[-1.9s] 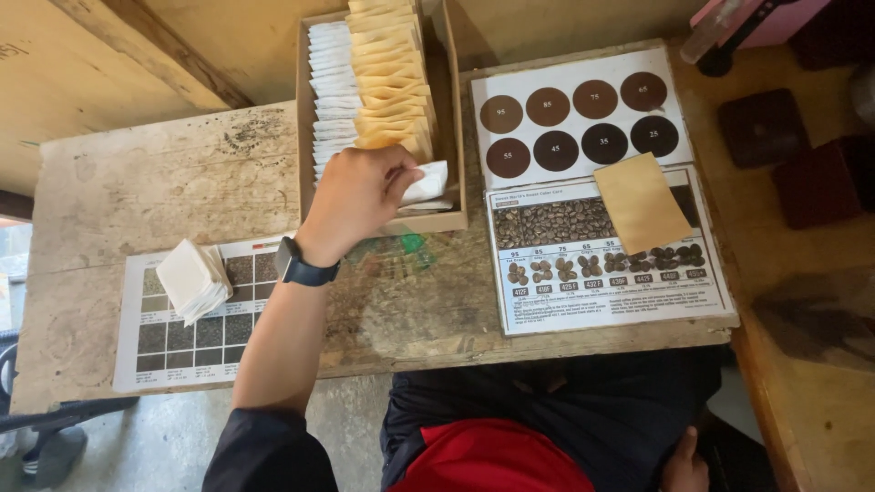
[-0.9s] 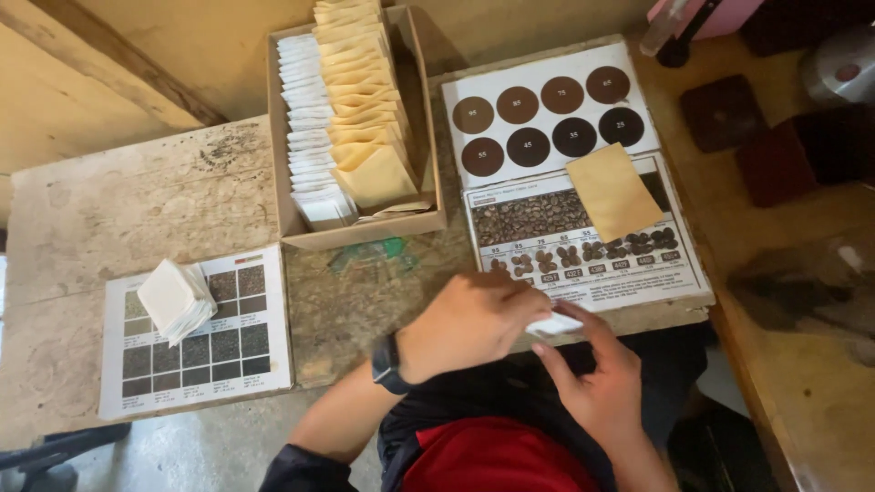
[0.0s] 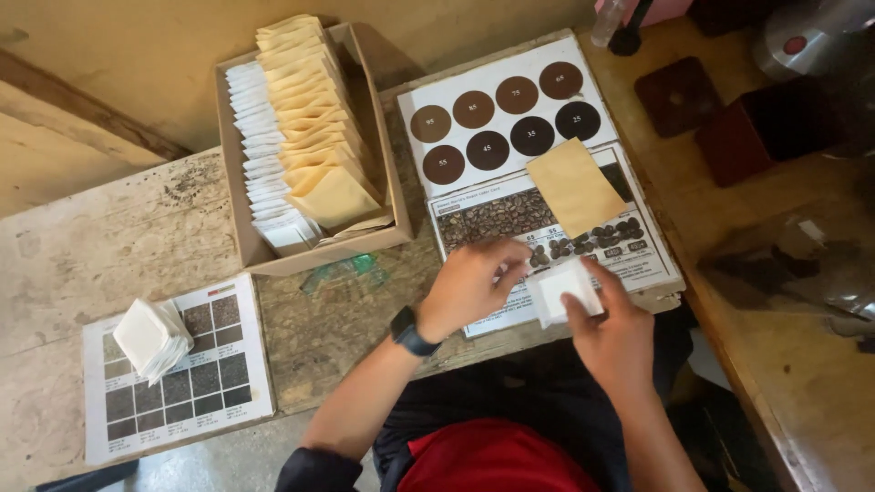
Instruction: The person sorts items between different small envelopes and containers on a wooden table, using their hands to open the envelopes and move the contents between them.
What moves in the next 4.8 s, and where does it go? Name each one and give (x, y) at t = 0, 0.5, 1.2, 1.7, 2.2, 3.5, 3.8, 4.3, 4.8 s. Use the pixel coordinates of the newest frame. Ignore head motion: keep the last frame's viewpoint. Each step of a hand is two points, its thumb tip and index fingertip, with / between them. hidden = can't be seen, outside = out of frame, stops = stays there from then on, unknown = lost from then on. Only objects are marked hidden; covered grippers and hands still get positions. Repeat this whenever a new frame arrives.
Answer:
white drip coffee filter bag: (565, 292) (590, 282) (584, 271) (581, 264) hidden (587, 254) stops
tan kraft paper envelope: (576, 187) (583, 183) (589, 186) (587, 190) (578, 221) (573, 247) (539, 249) (524, 260) (448, 270)
left hand: (526, 268)/(530, 262) (586, 233)/(579, 213) (576, 210)/(568, 218) (560, 215)/(562, 215) (580, 270)/(587, 272) (575, 275)/(580, 272) (569, 283)/(570, 272) (550, 284)/(555, 277) (488, 290)/(488, 295)
right hand: (569, 297)/(582, 264) (583, 285)/(594, 267) (575, 278)/(594, 261) (585, 275)/(604, 258) (591, 258)/(590, 246) (569, 289)/(584, 276) (563, 295)/(576, 277) (554, 291)/(564, 273) (494, 300)/(495, 286)

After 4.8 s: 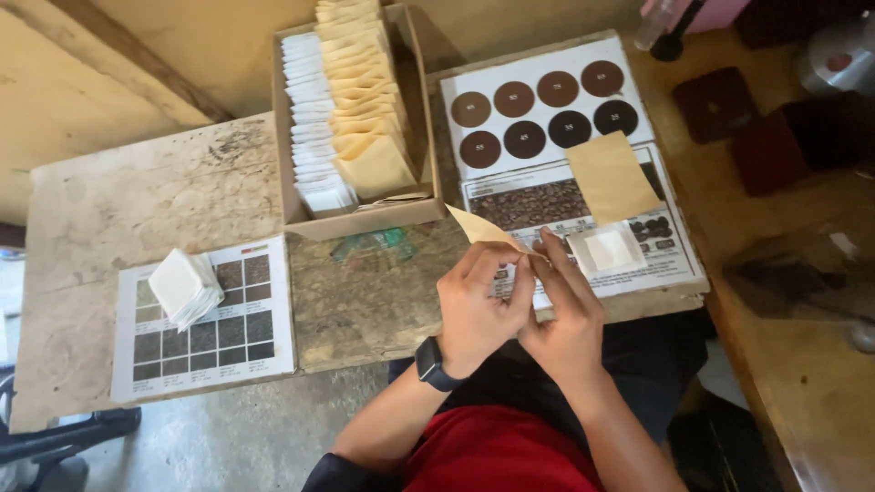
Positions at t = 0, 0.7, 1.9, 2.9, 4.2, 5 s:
white drip coffee filter bag: (607, 250) (607, 250) (607, 250) (607, 250) (653, 282) (574, 305)
tan kraft paper envelope: (487, 235) (460, 263) (489, 276) (525, 271) (523, 263) (525, 263)
left hand: (523, 259)/(523, 263) (463, 237)/(467, 213) (458, 216)/(483, 209) (514, 227)/(519, 231) (490, 217)/(505, 238) (495, 217)/(512, 239)
right hand: (525, 272)/(528, 258) (477, 293)/(474, 303) (497, 293)/(501, 286) (527, 288)/(533, 273) (635, 285)/(660, 276) (576, 291)/(555, 281)

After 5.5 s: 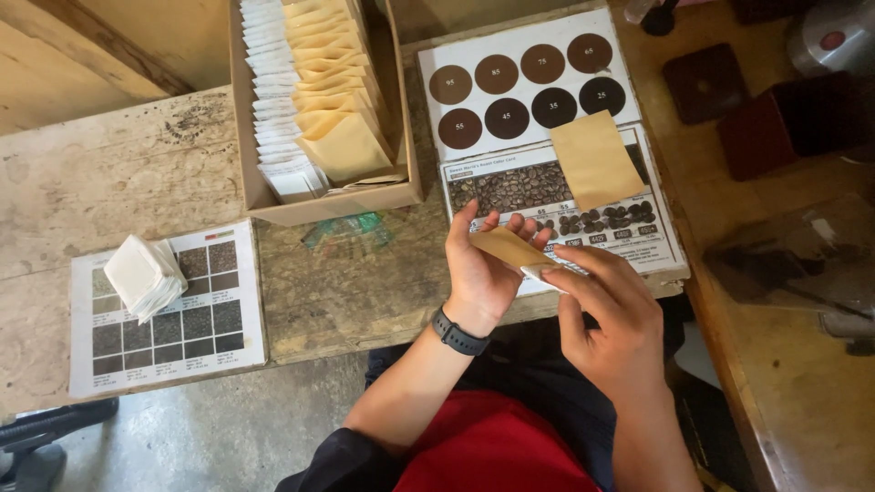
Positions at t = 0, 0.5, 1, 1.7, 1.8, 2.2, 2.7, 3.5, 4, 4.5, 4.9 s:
white drip coffee filter bag: (555, 283) (583, 270) (605, 256) (599, 264) (600, 264) (602, 263) (624, 256) (583, 293) stops
tan kraft paper envelope: (511, 249) (510, 235) (535, 219) (538, 213) (539, 213) (546, 211) (555, 217) (566, 226) (570, 236) (565, 234) (561, 231)
left hand: (474, 201)/(495, 219) (479, 198)/(492, 214) (568, 250)/(535, 204) (567, 249)/(564, 250) (568, 249)/(567, 250) (570, 247)/(566, 248) (592, 247)/(589, 250) (571, 210)/(589, 205) (566, 224)/(588, 220) (565, 234)/(588, 221) (560, 228)/(585, 217)
right hand: (574, 276)/(540, 273) (575, 269)/(574, 256) (585, 255)/(606, 226) (585, 260)/(591, 237) (587, 259)/(592, 237) (595, 259)/(591, 233) (610, 249)/(639, 225) (585, 267)/(572, 267) (590, 278)/(578, 286) (597, 274)/(573, 283) (605, 278)/(575, 279)

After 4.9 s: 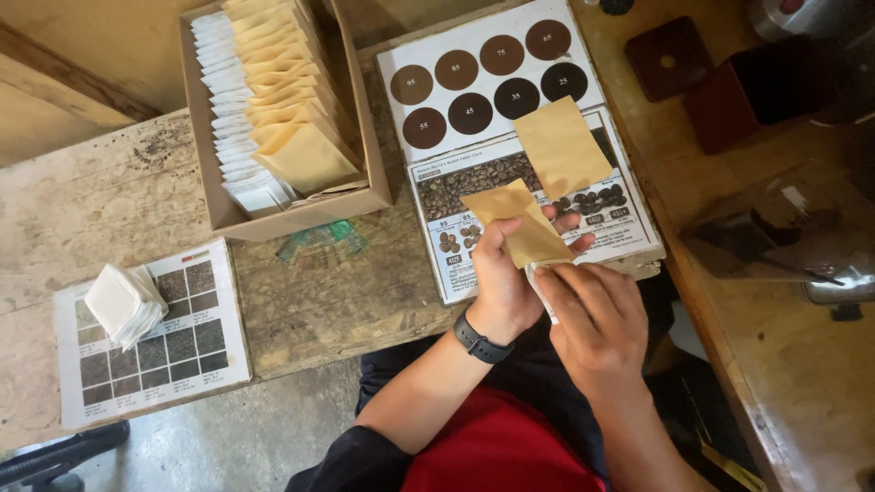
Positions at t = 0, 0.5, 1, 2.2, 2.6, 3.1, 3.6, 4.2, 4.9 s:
white drip coffee filter bag: (545, 287) (548, 284) (550, 280) (593, 253) (571, 258) (553, 269) (531, 292) (542, 282) (579, 256)
tan kraft paper envelope: (520, 224) (512, 224) (516, 227) (527, 223) (512, 222) (518, 213) (505, 222) (517, 231) (533, 212)
left hand: (523, 221)/(548, 208) (534, 223)/(545, 218) (521, 221)/(543, 219) (572, 264)/(549, 268) (543, 263)/(539, 272) (536, 262)/(535, 260) (525, 237)/(552, 205) (508, 218)/(532, 207) (559, 266)/(552, 266)
right hand: (559, 269)/(531, 273) (564, 260)/(541, 265) (561, 258)/(548, 267) (591, 256)/(585, 289) (568, 258)/(563, 252) (550, 268)/(543, 252) (544, 274)/(521, 271) (558, 266)/(543, 265) (579, 268)/(566, 270)

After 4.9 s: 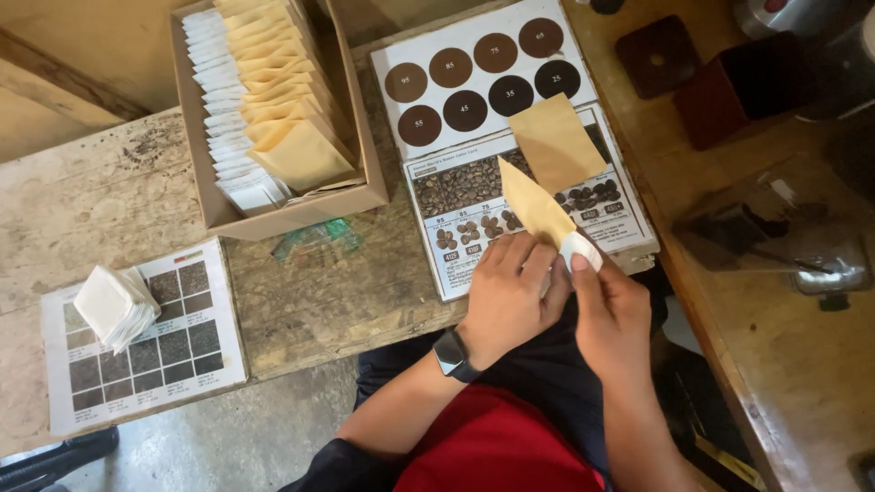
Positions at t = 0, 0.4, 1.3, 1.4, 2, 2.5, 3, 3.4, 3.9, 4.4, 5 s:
white drip coffee filter bag: (580, 251) (573, 257) (573, 257) (573, 258) (576, 253) (533, 247) (537, 254) hidden hidden hidden hidden
tan kraft paper envelope: (535, 208) (559, 210) (551, 217) (547, 219) (559, 225) (530, 230) (534, 240) (539, 259) (526, 294) (533, 295) (529, 287)
left hand: (561, 260)/(554, 261) (555, 264)/(552, 270) (565, 267)/(567, 276) (569, 276)/(574, 284) (558, 272)/(561, 283) (530, 259)/(532, 281) (500, 250)/(495, 247) (518, 262)/(507, 259) (511, 295)/(517, 275) (518, 287)/(536, 279) (512, 275)/(506, 282)
right hand: (580, 263)/(567, 265) (566, 262)/(570, 238) (585, 267)/(583, 255) (587, 263)/(580, 257) (571, 295)/(564, 249) (550, 264)/(571, 253) (579, 252)/(568, 262) (567, 262)/(561, 264) (544, 279)/(537, 285) (553, 298)/(547, 291) (558, 289)/(550, 289)

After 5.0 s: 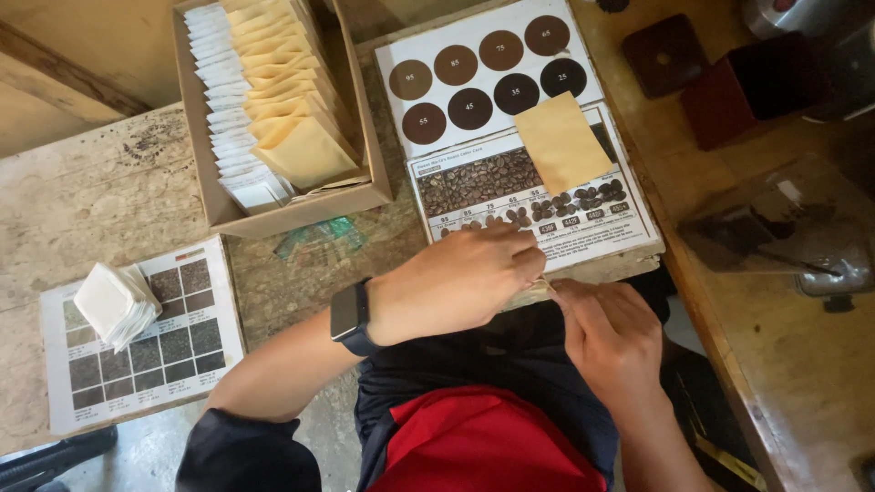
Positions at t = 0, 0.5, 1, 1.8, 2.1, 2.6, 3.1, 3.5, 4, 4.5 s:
tan kraft paper envelope: (535, 287) (538, 282) (533, 290) (450, 292) (384, 284) (294, 158) (308, 172) stops
left hand: (519, 274)/(513, 282) (507, 273)/(505, 279) (514, 280)/(513, 288) (409, 298)/(403, 310) (331, 285)/(344, 288) (215, 188)/(188, 175) (328, 251)/(326, 247) (399, 252)/(391, 260) (402, 234)/(392, 246) (411, 226)/(413, 240)
right hand: (565, 289)/(557, 288) (564, 292)/(559, 282) (559, 300)/(554, 297) (476, 291)/(479, 288) (407, 289)/(422, 269) (306, 141)/(300, 146) (318, 181)/(300, 150) (289, 370)/(304, 318) (299, 377)/(303, 349) (323, 357)/(330, 332)

